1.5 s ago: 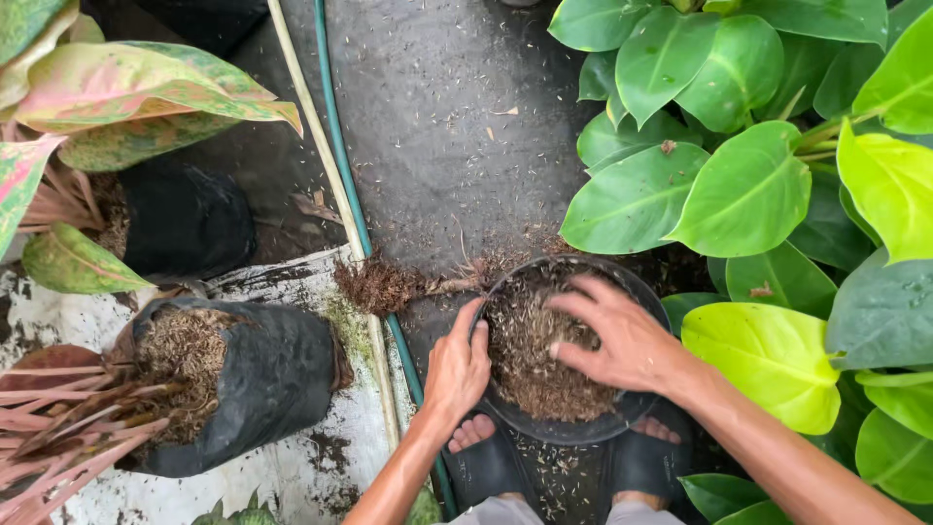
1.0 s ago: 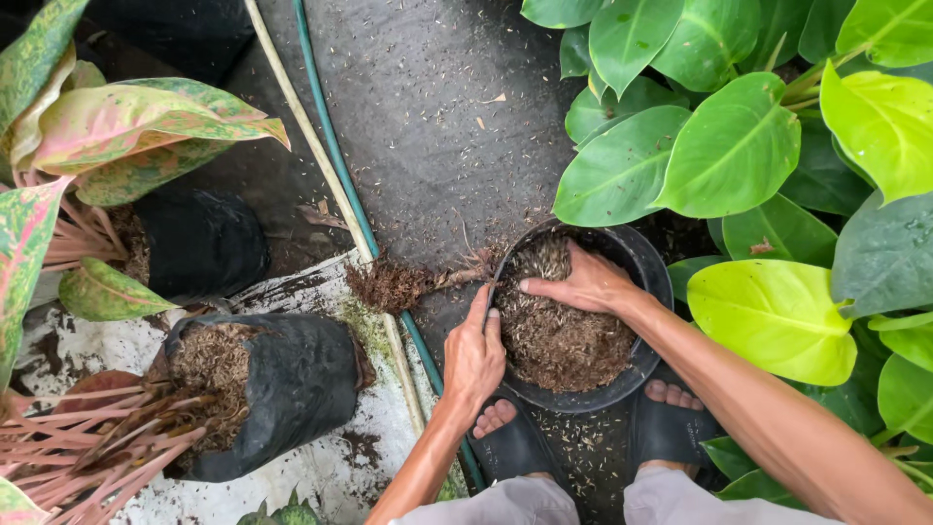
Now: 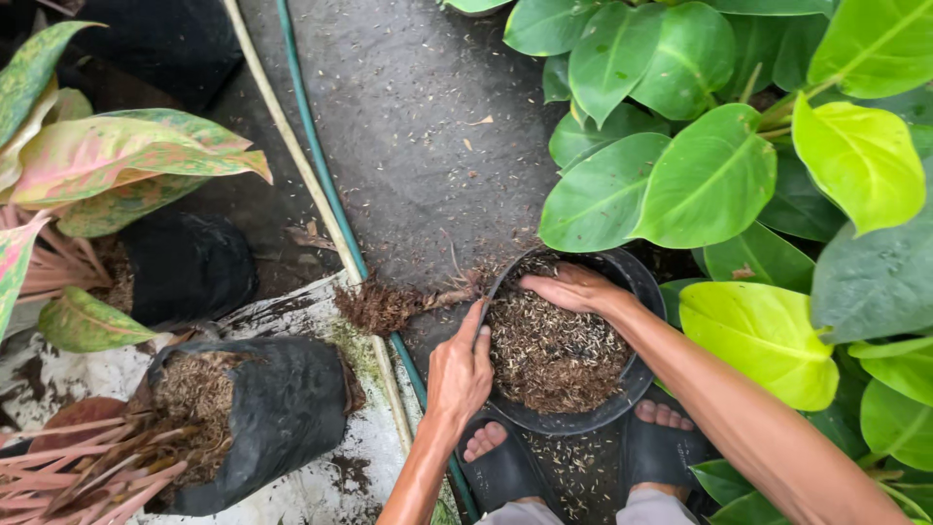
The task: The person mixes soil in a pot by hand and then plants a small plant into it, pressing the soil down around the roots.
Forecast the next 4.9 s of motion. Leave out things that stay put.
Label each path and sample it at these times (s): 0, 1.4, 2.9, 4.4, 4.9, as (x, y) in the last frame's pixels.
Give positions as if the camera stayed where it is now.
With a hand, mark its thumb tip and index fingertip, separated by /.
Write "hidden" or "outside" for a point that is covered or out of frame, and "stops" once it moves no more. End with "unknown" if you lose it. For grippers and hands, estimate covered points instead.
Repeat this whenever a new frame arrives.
black round plastic pot: (573, 338) (566, 343) (559, 326) (576, 325) (576, 325)
brown soil mix with rice husks: (555, 343) (545, 345) (558, 315) (568, 320) (570, 336)
left hand: (483, 330)/(478, 298) (482, 312)/(480, 289) (478, 293)/(466, 264) (533, 273)/(551, 296) (535, 273)/(529, 299)
right hand: (521, 281)/(552, 271) (567, 379)/(547, 308) (572, 380)/(537, 354) (587, 301)/(609, 285) (585, 283)/(632, 300)

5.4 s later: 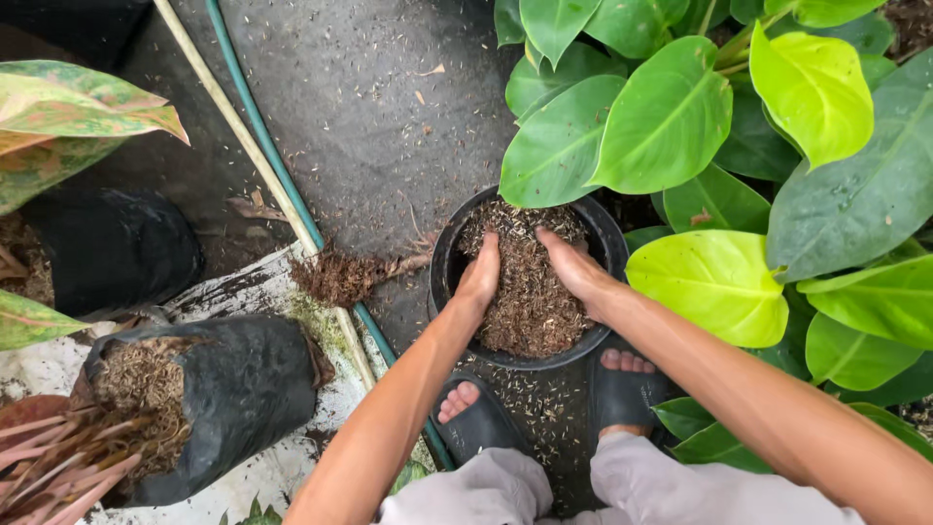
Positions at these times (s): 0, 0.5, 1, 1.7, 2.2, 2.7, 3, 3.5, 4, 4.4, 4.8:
brown soil mix with rice husks: (528, 281) (526, 294) (530, 287) (524, 283) (529, 277) (516, 296) (516, 291) (516, 281) (519, 274) (514, 277) (493, 269)
left hand: (490, 230)/(490, 252) (488, 225)/(495, 237) (494, 248)/(500, 240) (505, 239)/(491, 262) (504, 264)/(502, 263) (491, 249)/(490, 263) (484, 251)/(490, 265) (496, 253)/(479, 254) (497, 262)/(470, 268) (492, 254)/(484, 262) (475, 263)/(449, 264)
right hand: (539, 225)/(562, 238) (534, 231)/(542, 232) (565, 253)/(551, 252) (528, 243)/(561, 239) (567, 263)/(564, 248) (518, 255)/(515, 258) (538, 258)/(520, 260) (506, 263)/(561, 250) (538, 276)/(558, 239) (509, 278)/(544, 231) (492, 279)/(530, 210)

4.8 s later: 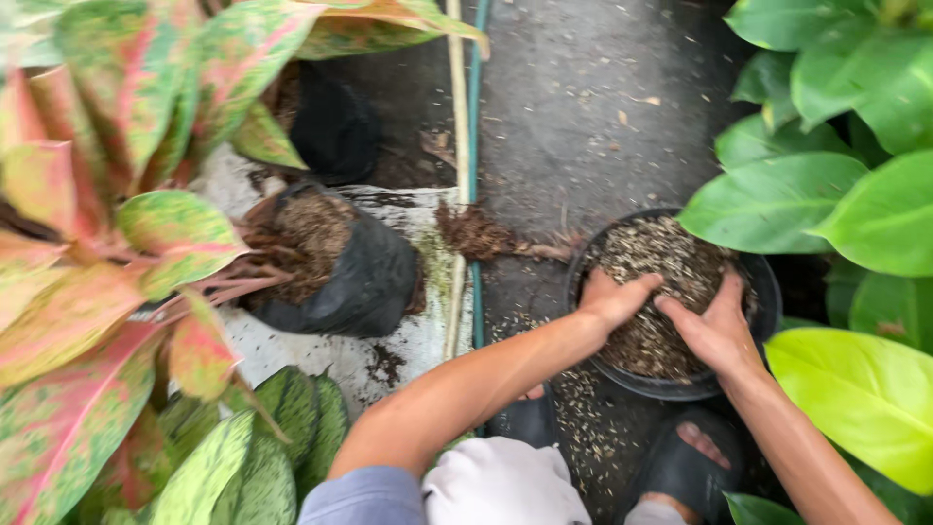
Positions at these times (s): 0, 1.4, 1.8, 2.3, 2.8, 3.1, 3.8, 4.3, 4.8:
left hand: (655, 276)/(617, 269) (668, 288)/(583, 252) (663, 280)/(604, 248) (663, 270)/(600, 233) (681, 289)/(652, 249) (660, 279)/(592, 262) (666, 280)/(649, 275) (673, 274)/(636, 264) (648, 286)/(618, 275)
right hand: (662, 298)/(728, 261) (660, 309)/(685, 276) (651, 290)/(703, 246) (665, 284)/(700, 249) (677, 302)/(699, 274) (662, 296)/(696, 261) (674, 304)/(693, 280) (667, 291)/(725, 270) (684, 291)/(697, 284)

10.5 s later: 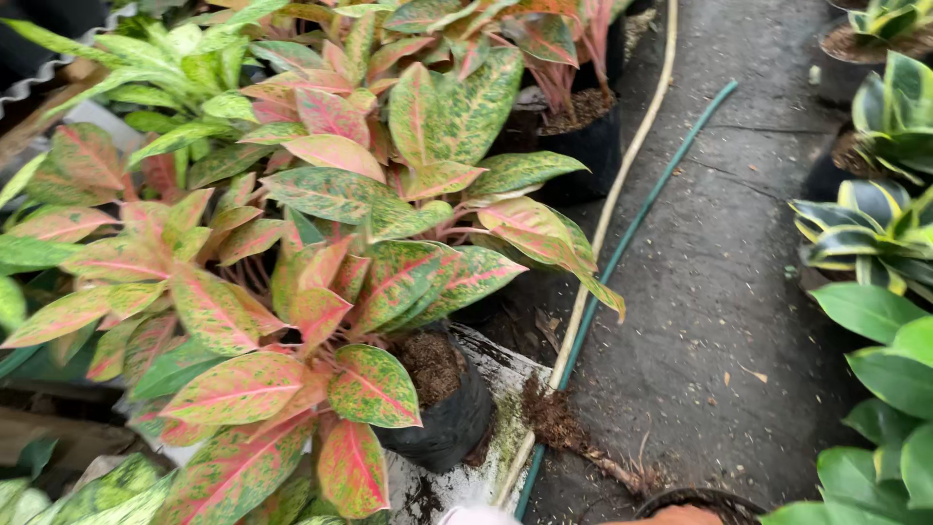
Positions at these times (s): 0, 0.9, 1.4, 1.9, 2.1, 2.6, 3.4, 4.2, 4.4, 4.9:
left hand: (718, 483)/(686, 472) outside outside outside outside outside outside outside outside outside
right hand: (723, 474)/(746, 500) outside outside outside outside outside outside outside outside outside

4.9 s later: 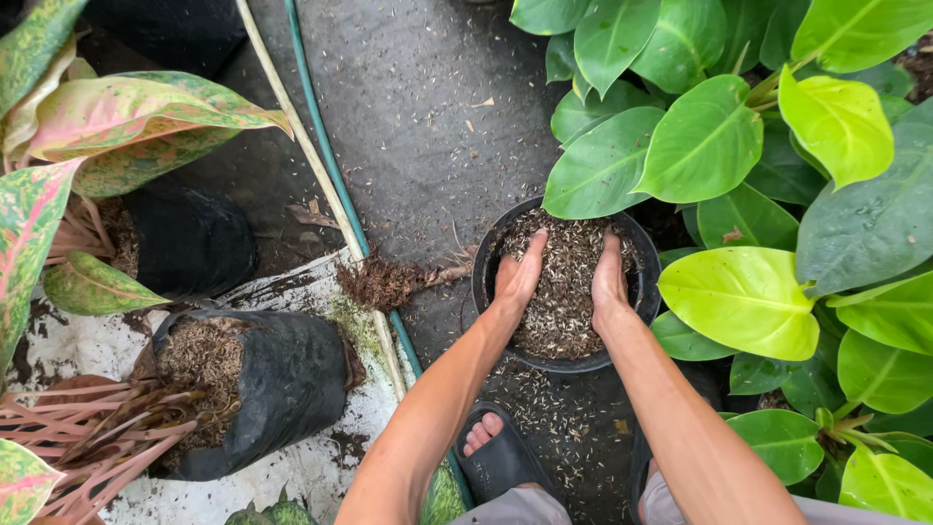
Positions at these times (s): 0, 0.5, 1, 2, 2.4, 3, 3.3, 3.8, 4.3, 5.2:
brown soil mix with rice husks: (564, 284) (564, 285) (563, 291) (549, 294) (556, 293) (556, 292) (559, 293) (550, 305) (552, 295) (555, 287)
left hand: (541, 231)/(513, 255) (547, 241)/(536, 254) (540, 233)/(524, 261) (534, 239)/(527, 251) (550, 236)/(533, 254) (554, 250)/(544, 255) (561, 261)/(536, 250) (546, 250)/(524, 271) (546, 257)/(518, 266) (548, 262)/(511, 272)
right hand: (613, 234)/(594, 240) (607, 234)/(589, 240) (609, 235)/(585, 243) (575, 235)/(570, 248) (580, 240)/(583, 248) (581, 255)/(592, 252) (580, 265)/(602, 261) (550, 264)/(615, 270) (568, 258)/(616, 264) (568, 261)/(607, 256)

